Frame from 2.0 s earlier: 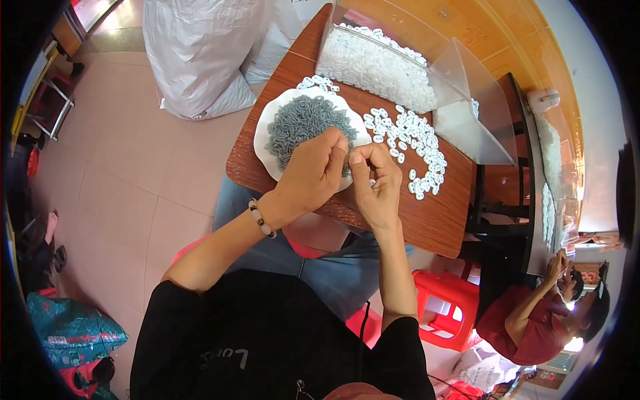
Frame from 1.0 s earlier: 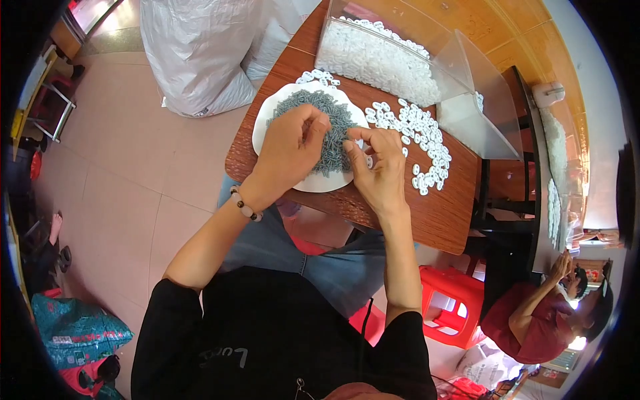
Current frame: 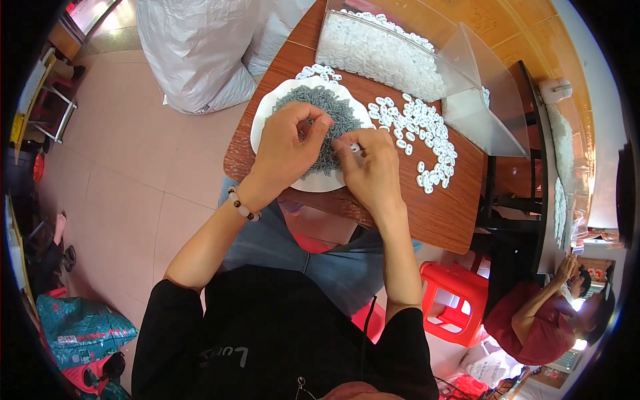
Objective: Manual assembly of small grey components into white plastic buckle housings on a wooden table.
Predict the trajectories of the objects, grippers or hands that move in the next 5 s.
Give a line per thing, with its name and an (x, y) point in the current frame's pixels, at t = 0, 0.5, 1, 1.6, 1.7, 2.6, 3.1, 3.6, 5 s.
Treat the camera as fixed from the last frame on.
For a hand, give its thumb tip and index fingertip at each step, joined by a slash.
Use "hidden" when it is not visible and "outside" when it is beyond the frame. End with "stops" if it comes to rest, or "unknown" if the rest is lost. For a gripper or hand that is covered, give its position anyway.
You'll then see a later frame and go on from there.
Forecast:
left hand: (325, 121)/(325, 124) (351, 143)/(349, 148) (357, 150)/(356, 156) (352, 149)/(351, 147) (351, 148)/(351, 147) (345, 139)/(345, 144) (346, 138)/(348, 147) (349, 144)/(351, 149) (386, 219)/(382, 217)
right hand: (340, 146)/(347, 141) (366, 137)/(360, 141) (366, 148)/(364, 148) (365, 150)/(365, 150) (363, 150)/(364, 150) (355, 143)/(356, 137) (359, 149)/(363, 148) (362, 147)/(363, 145) (454, 193)/(449, 192)

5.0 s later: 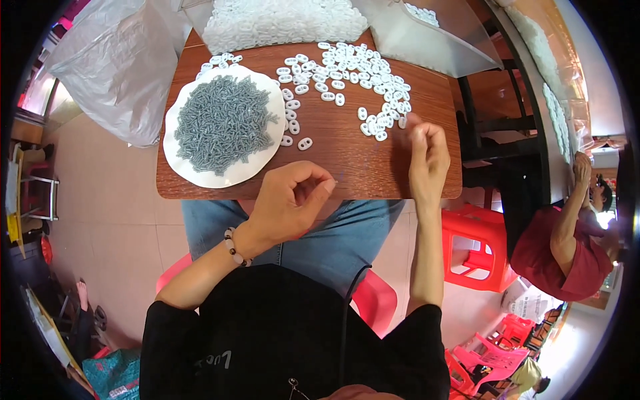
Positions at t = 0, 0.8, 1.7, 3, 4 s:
white plastic buckle housing: hidden hidden (351, 170) (338, 188) (334, 190)
left hand: (330, 187)/(328, 185) (321, 200)/(319, 195) (325, 186)/(323, 192) (324, 191)/(320, 198) (325, 193)/(321, 195)
right hand: (416, 132)/(412, 132) (305, 81)/(308, 79) (355, 169)/(351, 165) (344, 192)/(341, 182) (339, 194)/(337, 184)

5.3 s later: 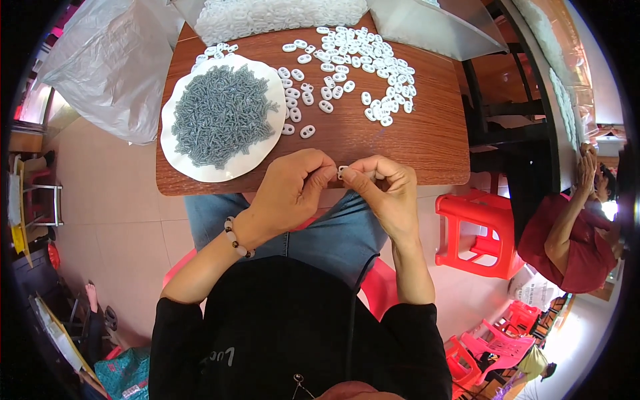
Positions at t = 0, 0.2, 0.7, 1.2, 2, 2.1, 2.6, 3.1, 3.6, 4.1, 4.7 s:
white plastic buckle housing: (342, 173) (342, 176) (340, 178) (346, 168) (374, 139) (379, 140) (377, 143) (375, 144) stops
left hand: (333, 171)/(331, 174) (333, 175)/(330, 176) (333, 174)/(330, 176) (331, 160)/(336, 168) (350, 197)/(350, 177) (345, 188)/(343, 173) (332, 175)/(328, 174) (327, 184)/(326, 183) (327, 187)/(325, 185) (328, 187)/(326, 185) (334, 163)/(338, 156)
right hand: (349, 174)/(348, 173) (348, 177)/(348, 179) (345, 178)/(343, 180) (352, 167)/(348, 170) (382, 143)/(374, 145) (385, 142)/(377, 145) (385, 145)/(376, 149) (383, 145)/(374, 151) (382, 146)/(373, 151) (382, 146)/(373, 149) (382, 149)/(375, 155)

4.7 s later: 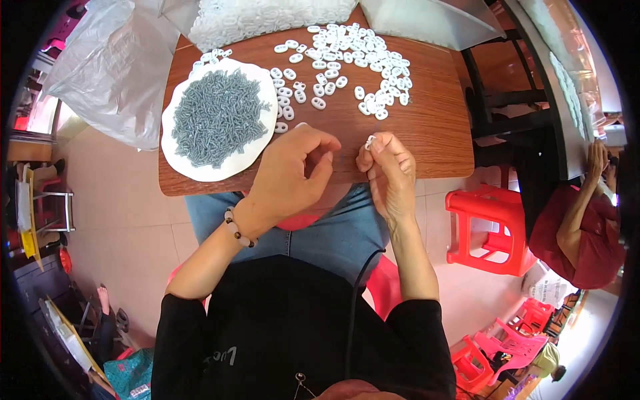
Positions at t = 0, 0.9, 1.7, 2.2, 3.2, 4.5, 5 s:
pile of white buckle housings: (356, 58) (366, 59) (366, 70) (363, 73) (363, 73) (363, 73) (370, 75)
left hand: (328, 158)/(332, 151) (297, 51)/(314, 37) (322, 71)/(337, 65) (317, 64)/(317, 59) (299, 74)/(301, 72) (306, 84)/(299, 77) (359, 52)/(362, 36)

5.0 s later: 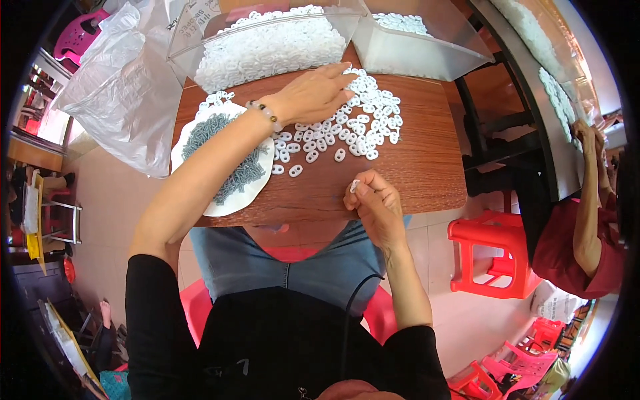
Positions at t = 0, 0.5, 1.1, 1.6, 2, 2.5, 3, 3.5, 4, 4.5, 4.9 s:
white plastic buckle housing: (355, 186) (353, 187) (353, 186) (352, 188) (351, 188) (350, 187) (351, 185) (354, 185) (353, 186) (331, 216) (306, 231)
left hand: (349, 94)/(353, 76) (360, 121)/(361, 97) (323, 79)/(334, 70) (322, 93)/(329, 92) (338, 83)/(342, 71) (343, 93)/(337, 93) (344, 93)/(335, 89) (335, 91)/(336, 91) (326, 127)/(327, 119) (327, 227)/(324, 223) (304, 234)/(303, 235)
right hand: (361, 185)/(356, 188) (359, 186)/(353, 188) (358, 185)/(353, 189) (357, 187)/(353, 188) (357, 189)/(352, 189) (356, 187)/(352, 187) (357, 186)/(352, 186) (360, 183)/(354, 185) (357, 187)/(354, 188) (337, 219)/(337, 220) (349, 256)/(349, 243)

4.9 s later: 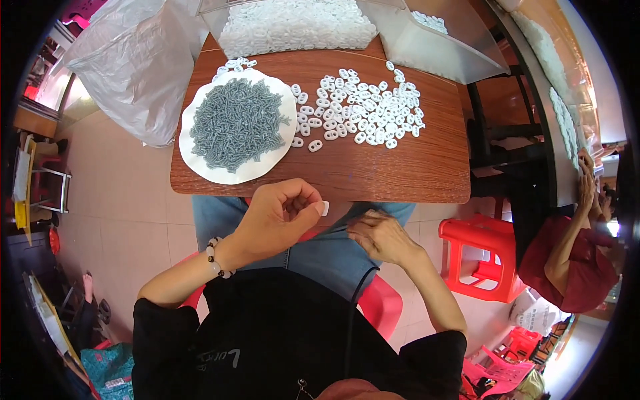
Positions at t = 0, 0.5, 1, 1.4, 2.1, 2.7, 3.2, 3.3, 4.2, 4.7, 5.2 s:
white plastic buckle housing: (324, 208) (330, 220) (334, 210) (346, 210) (342, 209) (362, 206) (353, 208) (355, 207) (349, 206) stops
left hand: (322, 210)/(320, 211) (327, 222)/(323, 221) (331, 214)/(329, 214) (340, 211)/(338, 213) (340, 214)/(336, 213) (256, 125)/(259, 114) (283, 118)/(280, 115) (280, 116)/(276, 114) (253, 103)/(252, 100) stops
right hand: (353, 240)/(353, 228) (369, 217)/(379, 201) (369, 248)/(369, 237) (347, 220)/(349, 214) (343, 215)/(343, 213) (367, 208)/(364, 211) (358, 210)/(355, 211) (357, 209)/(356, 211) unknown

